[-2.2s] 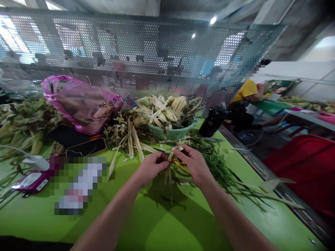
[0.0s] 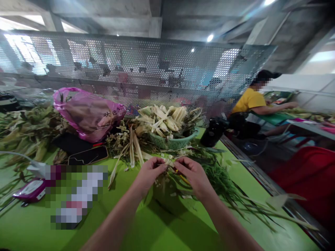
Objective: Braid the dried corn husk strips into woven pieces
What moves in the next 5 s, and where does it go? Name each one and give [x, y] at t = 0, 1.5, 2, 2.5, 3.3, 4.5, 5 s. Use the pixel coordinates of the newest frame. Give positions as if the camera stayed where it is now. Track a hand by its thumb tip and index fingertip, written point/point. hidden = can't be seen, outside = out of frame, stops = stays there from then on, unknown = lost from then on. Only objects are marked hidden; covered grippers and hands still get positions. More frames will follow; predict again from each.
woven corn husk piece: [168, 164] [173, 168] [160, 161] [160, 161] [159, 164] [156, 161] [154, 162]
left hand: [170, 165]/[166, 164] [173, 172]/[171, 169] [162, 159]/[158, 160] [162, 161]/[158, 161] [161, 160]/[158, 160] [153, 154]/[150, 155] [151, 152]/[148, 153]
right hand: [174, 161]/[174, 165] [177, 160]/[176, 161] [166, 170]/[169, 173] [165, 168]/[166, 170] [164, 171]/[166, 170] [162, 175]/[166, 174] [159, 179]/[157, 170]

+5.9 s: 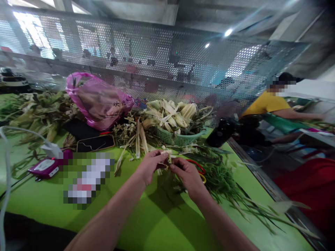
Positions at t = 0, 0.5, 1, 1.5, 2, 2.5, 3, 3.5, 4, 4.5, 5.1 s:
woven corn husk piece: [167, 158] [169, 158] [173, 154] [176, 160] [178, 161] [179, 161] [173, 157] stops
left hand: [170, 153]/[168, 156] [171, 153]/[167, 156] [172, 154]/[170, 156] [181, 166]/[176, 164] [184, 165]/[179, 165] [182, 162]/[179, 165] [173, 156]/[171, 157] [174, 155]/[171, 157] [175, 157]/[171, 162] stops
right hand: [170, 164]/[171, 165] [172, 163]/[173, 163] [175, 161]/[175, 161] [180, 158]/[179, 157] [181, 159]/[181, 160] [180, 158]/[181, 161] [174, 162]/[174, 160] [172, 164]/[173, 164] [174, 165]/[172, 171] [174, 162]/[171, 166] [176, 162]/[176, 171]

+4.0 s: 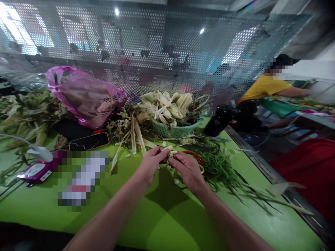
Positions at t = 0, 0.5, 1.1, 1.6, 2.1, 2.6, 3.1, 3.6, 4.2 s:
woven corn husk piece: [170, 154] [169, 152] [170, 152] [166, 149] [165, 150] [164, 152] [162, 150] [163, 149] [173, 153]
left hand: [171, 150]/[167, 155] [171, 150]/[167, 153] [171, 150]/[168, 154] [170, 149]/[168, 152] [168, 147]/[167, 151] [167, 147]/[163, 151] [161, 143]/[160, 147] [169, 148]/[168, 148] [178, 162]/[175, 155]
right hand: [170, 158]/[168, 165] [170, 156]/[168, 160] [172, 155]/[173, 164] [170, 156]/[170, 164] [169, 156]/[171, 166] [169, 157]/[173, 167] [169, 156]/[168, 160] [167, 157]/[168, 162] [178, 150]/[177, 152]

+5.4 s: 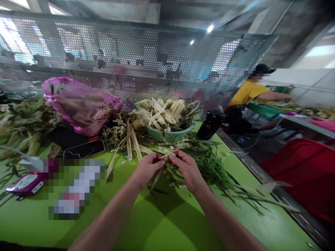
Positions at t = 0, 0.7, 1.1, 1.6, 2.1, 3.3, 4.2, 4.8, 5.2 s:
woven corn husk piece: [167, 157] [168, 159] [169, 159] [169, 157] [165, 156] [157, 156] [158, 157] [163, 158] [164, 158]
left hand: [171, 161]/[167, 160] [169, 164]/[169, 163] [171, 162]/[170, 162] [171, 160]/[169, 161] [167, 156]/[163, 157] [158, 153]/[157, 154] [156, 150]/[155, 152] [163, 154]/[161, 157] [167, 160]/[163, 158]
right hand: [170, 155]/[169, 157] [170, 155]/[173, 160] [171, 154]/[174, 160] [171, 154]/[174, 161] [169, 156]/[169, 159] [161, 163]/[163, 165] [162, 162]/[164, 164] [168, 156]/[169, 157] [170, 154]/[170, 157]

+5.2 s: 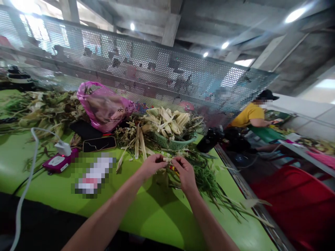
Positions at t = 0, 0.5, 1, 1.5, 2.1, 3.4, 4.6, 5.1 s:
woven corn husk piece: [167, 162] [165, 157] [164, 159] [161, 158] [158, 157] [158, 154] [136, 127] hidden
long pale corn husk strip: [142, 143] [142, 143] [142, 143] [142, 143] [142, 143] [142, 143] [142, 143] [182, 142]
left hand: [171, 164]/[167, 162] [168, 157]/[163, 156] [167, 157]/[164, 157] [165, 156]/[162, 156] [160, 151]/[158, 153] [160, 153]/[161, 149] [141, 128]/[136, 120] [153, 143]/[153, 138]
right hand: [173, 159]/[172, 161] [168, 162]/[167, 162] [164, 165]/[165, 166] [162, 165]/[163, 168] [167, 162]/[165, 167] [175, 161]/[175, 164] [171, 159]/[171, 162] [185, 155]/[185, 156]

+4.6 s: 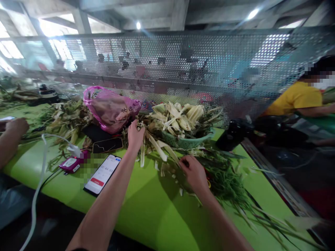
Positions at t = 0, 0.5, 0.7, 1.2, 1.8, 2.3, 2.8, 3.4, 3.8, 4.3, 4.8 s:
long pale corn husk strip: [157, 146] [190, 141] [173, 136] [157, 145] [160, 145] [159, 146] [162, 146] [194, 144] [183, 139] [177, 142] [178, 141]
left hand: [144, 127]/[139, 119] [156, 143]/[157, 137] [178, 158]/[180, 157] [169, 159]/[171, 152] [173, 162]/[174, 159] [170, 160]/[170, 160] [172, 169]/[176, 164] [166, 170]/[169, 163] [175, 163]/[171, 162] [173, 164]/[173, 166] [173, 165]/[173, 167]
right hand: [180, 161]/[180, 164] [195, 156]/[196, 157] [185, 162]/[184, 162] [179, 163]/[180, 162] [177, 162]/[179, 165] [177, 163]/[179, 162] [178, 165]/[178, 161] [184, 160]/[185, 163] [180, 164]/[183, 167] [177, 164]/[178, 166] [176, 166]/[178, 167]

